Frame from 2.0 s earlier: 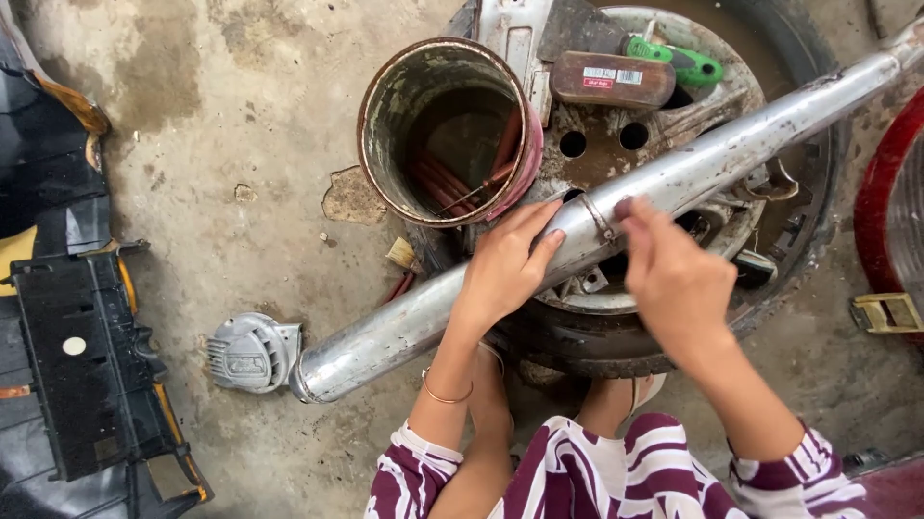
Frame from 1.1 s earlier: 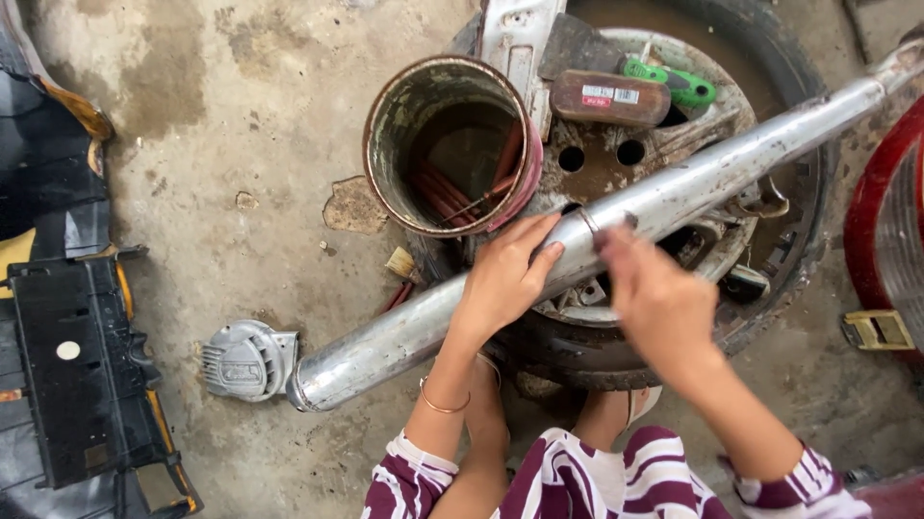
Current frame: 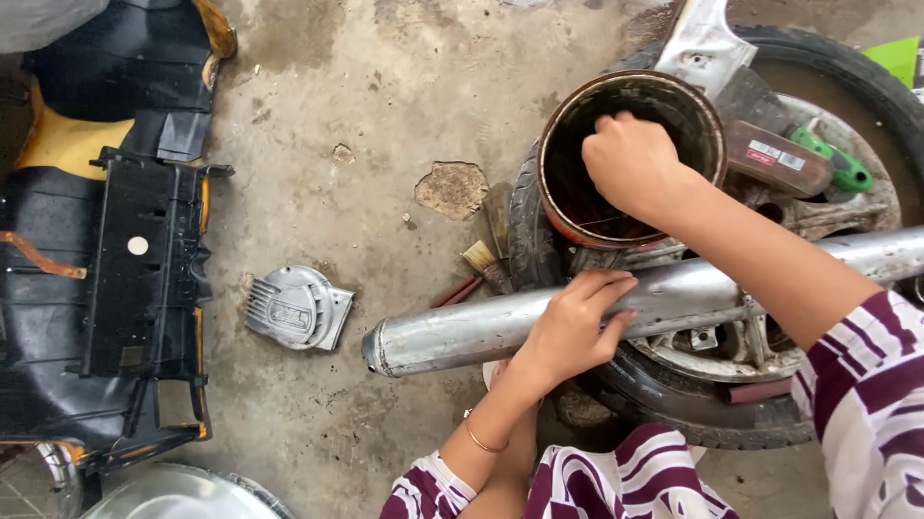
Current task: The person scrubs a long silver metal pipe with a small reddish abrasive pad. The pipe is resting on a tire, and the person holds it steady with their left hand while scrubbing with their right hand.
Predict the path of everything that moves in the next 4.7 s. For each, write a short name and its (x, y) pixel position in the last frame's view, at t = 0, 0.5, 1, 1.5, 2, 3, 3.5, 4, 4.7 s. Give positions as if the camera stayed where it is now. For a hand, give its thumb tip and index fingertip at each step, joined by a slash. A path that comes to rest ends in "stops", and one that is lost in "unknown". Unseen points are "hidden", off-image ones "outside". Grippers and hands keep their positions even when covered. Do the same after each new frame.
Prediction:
small reddish abrasive pad: (852, 245) (838, 248) (731, 295) (711, 305) (744, 286) (763, 281) (712, 306) (764, 280) (703, 306)
left hand: (632, 312)/(633, 280) (638, 309)/(638, 279) (657, 309)/(647, 278) stops
right hand: (610, 162)/(608, 168) (859, 271)/(864, 248) (735, 309)/(725, 290) (732, 329)/(717, 302) (748, 298)/(738, 277) (769, 297)/(764, 279) (735, 327)/(719, 302) (770, 295)/(761, 271) (716, 330)/(709, 302)

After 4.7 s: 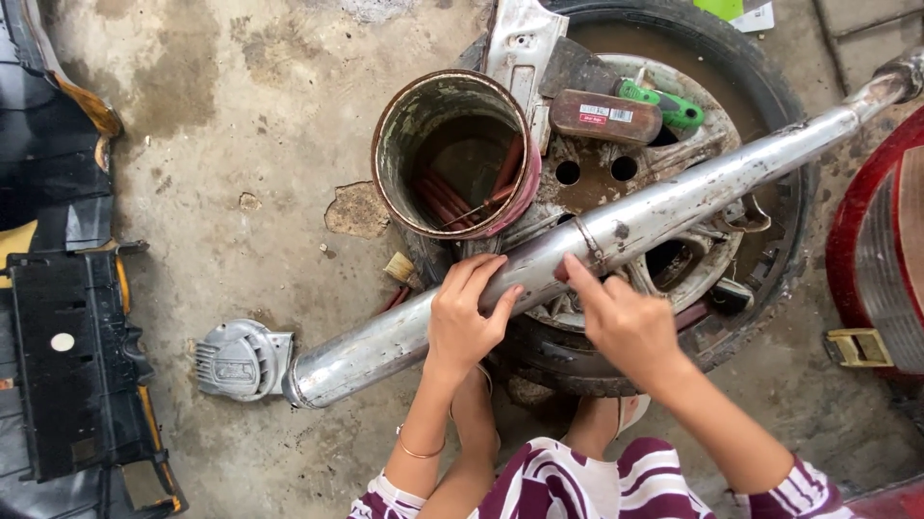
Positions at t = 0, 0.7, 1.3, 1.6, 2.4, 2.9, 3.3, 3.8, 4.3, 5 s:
small reddish abrasive pad: (563, 271) (612, 237) (614, 232) (615, 231) (583, 260) (590, 253) (574, 268) (603, 243) (619, 233) (623, 224)
right hand: (582, 290)/(565, 266) (618, 249)/(609, 231) (621, 248)/(611, 229) (631, 248)/(620, 226) (600, 272)/(587, 251) (596, 264)/(587, 238) (598, 284)/(575, 258) (610, 258)/(609, 230) (625, 249)/(621, 220) (631, 241)/(626, 215)

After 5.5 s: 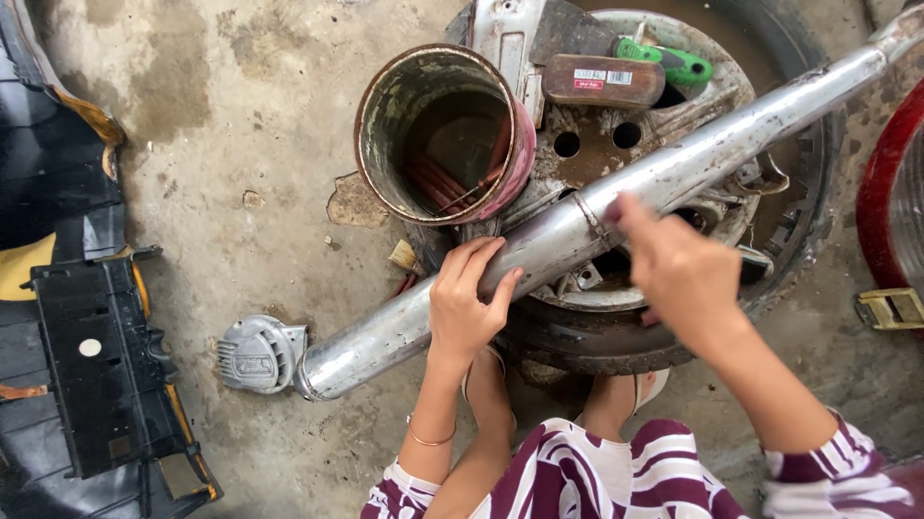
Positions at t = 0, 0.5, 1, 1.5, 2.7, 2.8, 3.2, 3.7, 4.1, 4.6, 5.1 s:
small reddish abrasive pad: (615, 212) (582, 245) (683, 158) (602, 214) (653, 200) (609, 232) (680, 188) (602, 220) (596, 224) (622, 201) (573, 246)
right hand: (632, 227)/(619, 199) (606, 264)/(590, 235) (689, 169)/(694, 139) (613, 230)/(614, 229) (653, 206)/(650, 183) (617, 241)/(615, 225) (683, 201)/(684, 178) (616, 237)/(601, 220) (604, 236)/(602, 212) (626, 214)/(623, 190) (581, 260)/(575, 247)

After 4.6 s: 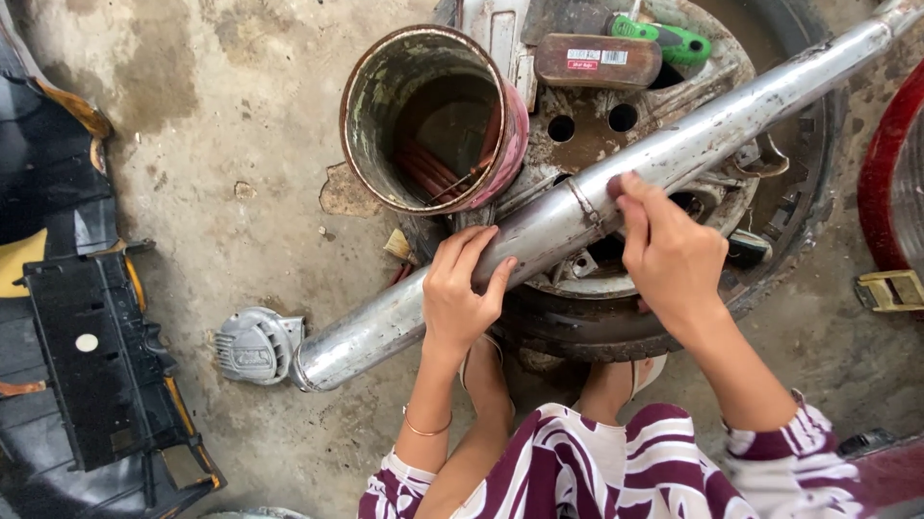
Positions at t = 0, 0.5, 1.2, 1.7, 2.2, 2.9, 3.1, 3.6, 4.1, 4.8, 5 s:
small reddish abrasive pad: (616, 187) (567, 234) (607, 190) (577, 231) (585, 216) (580, 227) (587, 224) (616, 199) (597, 204) (617, 147) (561, 191)
right hand: (621, 201)/(618, 176) (576, 249)/(569, 236) (615, 201)/(611, 187) (582, 246)/(582, 229) (586, 230)/(586, 214) (595, 241)/(588, 226) (594, 240)/(593, 227) (624, 214)/(622, 197) (606, 214)/(608, 204) (622, 146)/(637, 147) (564, 191)/(574, 186)

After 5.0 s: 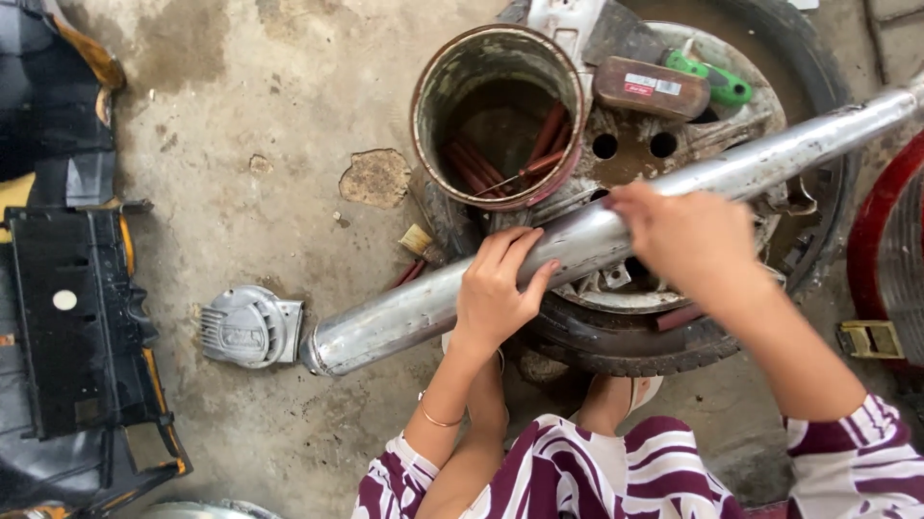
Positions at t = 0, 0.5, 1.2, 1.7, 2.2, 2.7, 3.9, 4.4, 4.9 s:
small reddish abrasive pad: (611, 202) (584, 229) (613, 233) (624, 243) (616, 243) (682, 183) (695, 197) (666, 212) (636, 225)
right hand: (617, 202)/(621, 200) (595, 240)/(601, 226) (610, 245)/(608, 224) (625, 260)/(626, 246) (617, 257)/(617, 246) (688, 183)/(707, 159) (714, 206)/(702, 179) (681, 224)/(675, 205) (645, 232)/(637, 222)

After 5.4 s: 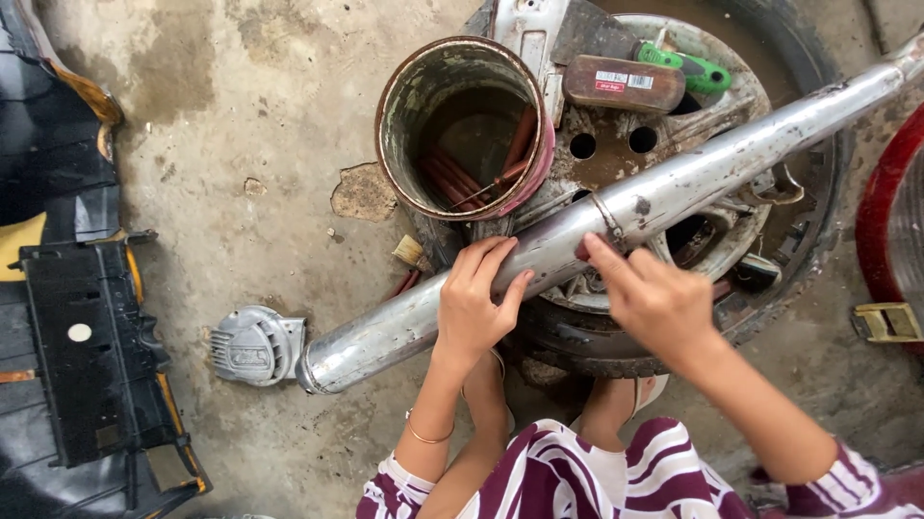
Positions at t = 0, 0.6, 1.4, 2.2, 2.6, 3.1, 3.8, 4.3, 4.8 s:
small reddish abrasive pad: (583, 249) (592, 214) (581, 225) (596, 241) (629, 216) (583, 255) (604, 243) (650, 208) (663, 189)
right hand: (609, 263)/(591, 247) (605, 223)/(600, 196) (591, 242)/(586, 225) (613, 255)/(602, 230) (637, 225)/(634, 214) (603, 267)/(591, 250) (614, 256)/(609, 233) (644, 208)/(659, 216) (654, 202)/(650, 185)

